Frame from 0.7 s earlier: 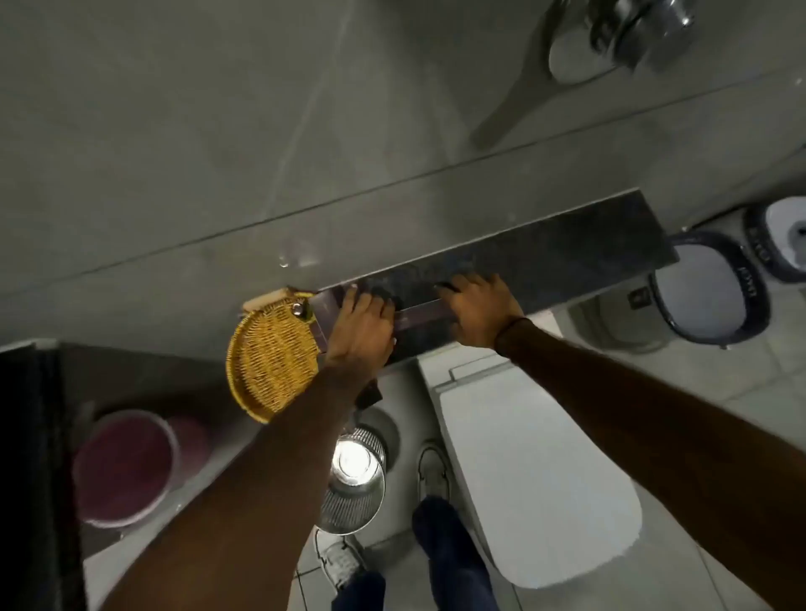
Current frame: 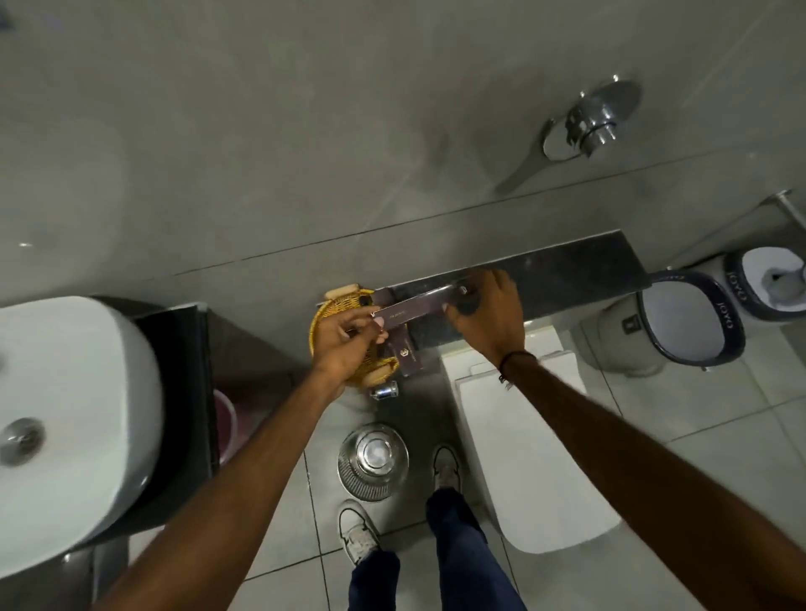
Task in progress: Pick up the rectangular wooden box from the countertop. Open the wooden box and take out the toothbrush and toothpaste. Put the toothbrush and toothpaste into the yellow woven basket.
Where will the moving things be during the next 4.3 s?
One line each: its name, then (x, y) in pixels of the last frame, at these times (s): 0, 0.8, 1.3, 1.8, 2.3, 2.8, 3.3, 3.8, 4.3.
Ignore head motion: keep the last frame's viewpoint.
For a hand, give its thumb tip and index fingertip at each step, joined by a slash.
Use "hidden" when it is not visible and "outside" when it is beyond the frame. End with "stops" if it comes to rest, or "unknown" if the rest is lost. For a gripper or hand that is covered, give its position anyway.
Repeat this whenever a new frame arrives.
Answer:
long brown rectangular box: (418, 306) (363, 211) (433, 198) (414, 399) (376, 453) stops
white toothbrush: hidden hidden (281, 352) (290, 373) (297, 386) (338, 357) (357, 337) (349, 335) (349, 335)
small toothpaste tube: hidden (262, 360) (232, 374) (242, 388) (255, 393) (315, 353) (320, 330) (328, 342) (335, 333)
left hand: (380, 323)/(379, 307) (246, 333)/(275, 335) (198, 364)/(227, 385) (215, 370)/(227, 406) (233, 372)/(237, 408) (303, 336)/(308, 363) (313, 333)/(318, 338) (331, 339)/(326, 335) (338, 331)/(327, 339)
right hand: (445, 311)/(467, 282) (222, 336)/(256, 298) (356, 273)/(378, 257) (366, 485)/(382, 452) (311, 415)/(324, 358) (348, 361)/(346, 345) (376, 343)/(380, 340) (351, 344)/(361, 335) (354, 342)/(360, 338)

